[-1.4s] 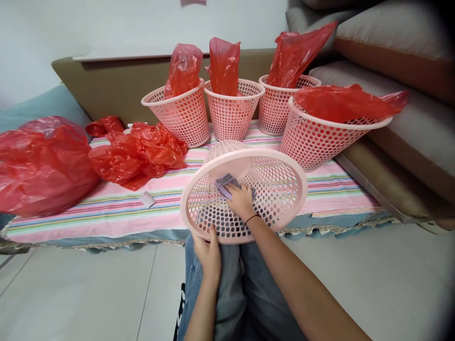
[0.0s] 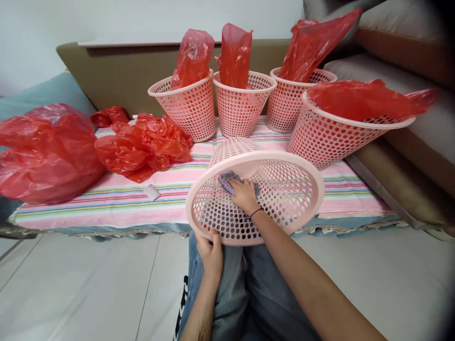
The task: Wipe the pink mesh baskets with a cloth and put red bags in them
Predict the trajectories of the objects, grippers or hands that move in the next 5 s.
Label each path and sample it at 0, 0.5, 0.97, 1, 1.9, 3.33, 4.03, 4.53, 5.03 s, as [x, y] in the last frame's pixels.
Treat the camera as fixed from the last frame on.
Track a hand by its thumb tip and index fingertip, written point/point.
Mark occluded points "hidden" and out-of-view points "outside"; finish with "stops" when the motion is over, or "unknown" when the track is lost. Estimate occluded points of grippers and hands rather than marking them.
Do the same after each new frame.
gray and purple cloth: [229, 182] [230, 183] [232, 228] [234, 233] [232, 177] [225, 190] [235, 192] stops
left hand: [214, 227]/[205, 221] [212, 230]/[207, 225] [213, 230]/[212, 230] [214, 230]/[212, 229] [217, 228]/[218, 233] [217, 228]/[218, 231] [218, 229]/[218, 230] [218, 227]/[219, 232] [217, 230]/[219, 234]
right hand: [233, 193]/[228, 181] [233, 194]/[228, 182] [244, 246]/[229, 225] [246, 253]/[230, 230] [236, 184]/[228, 171] [230, 197]/[229, 199] [230, 184]/[232, 182] [225, 190]/[228, 179] [224, 194]/[228, 184]

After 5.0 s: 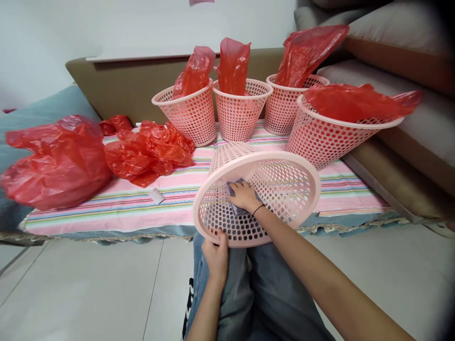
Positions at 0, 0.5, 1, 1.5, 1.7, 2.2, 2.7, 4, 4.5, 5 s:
gray and purple cloth: [236, 194] [246, 231] [248, 228] [247, 208] [243, 183] [228, 189] [228, 183] [238, 173] [232, 179] [235, 195]
right hand: [226, 195]/[229, 186] [236, 233]/[235, 213] [258, 250]/[238, 225] [253, 218]/[243, 209] [246, 193]/[238, 178] [227, 203]/[225, 184] [227, 190]/[221, 187] [242, 180]/[233, 167] [230, 187]/[226, 185] [237, 208]/[228, 204]

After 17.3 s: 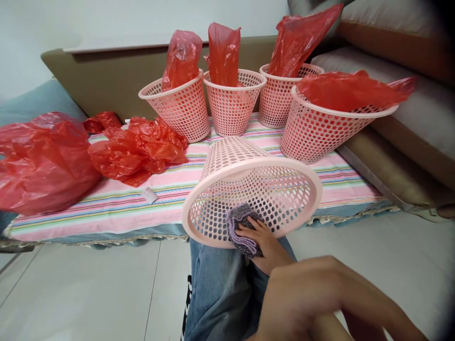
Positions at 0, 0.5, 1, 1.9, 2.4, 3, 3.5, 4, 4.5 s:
pink mesh basket: [248, 192] [249, 192] [250, 191] [255, 192] [262, 191] [256, 195] [251, 198] [253, 196] [260, 195]
gray and purple cloth: [243, 229] [243, 226] [231, 181] [243, 233] [254, 229] [228, 191] [227, 193] [242, 240] [251, 188]
right hand: [253, 254]/[233, 233] [255, 250]/[234, 230] [234, 188]/[228, 173] [255, 261]/[232, 235] [270, 246]/[245, 220] [225, 199]/[221, 183] [225, 201]/[220, 187] [242, 268]/[228, 242] [248, 199]/[243, 175]

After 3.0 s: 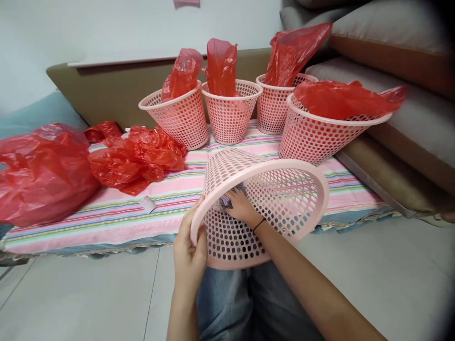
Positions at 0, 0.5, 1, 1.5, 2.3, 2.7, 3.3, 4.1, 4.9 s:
pink mesh basket: [255, 205] [250, 206] [252, 205] [259, 204] [259, 201] [262, 201] [270, 202] [271, 201] [263, 198]
gray and purple cloth: [227, 199] [226, 201] [242, 251] [250, 197] [232, 195] [259, 259] [306, 297] [297, 231] [242, 187]
left hand: [204, 223]/[202, 204] [208, 240]/[196, 232] [210, 237]/[193, 230] [213, 231]/[202, 218] [213, 224]/[209, 210] [216, 225]/[209, 210] [234, 238]/[212, 219] [234, 238]/[222, 220] [222, 233]/[220, 225]
right hand: [224, 207]/[220, 190] [224, 209]/[219, 195] [242, 281]/[227, 253] [247, 208]/[241, 184] [229, 206]/[225, 198] [259, 283]/[249, 258] [333, 272]/[302, 263] [298, 236]/[298, 216] [244, 191]/[238, 180]

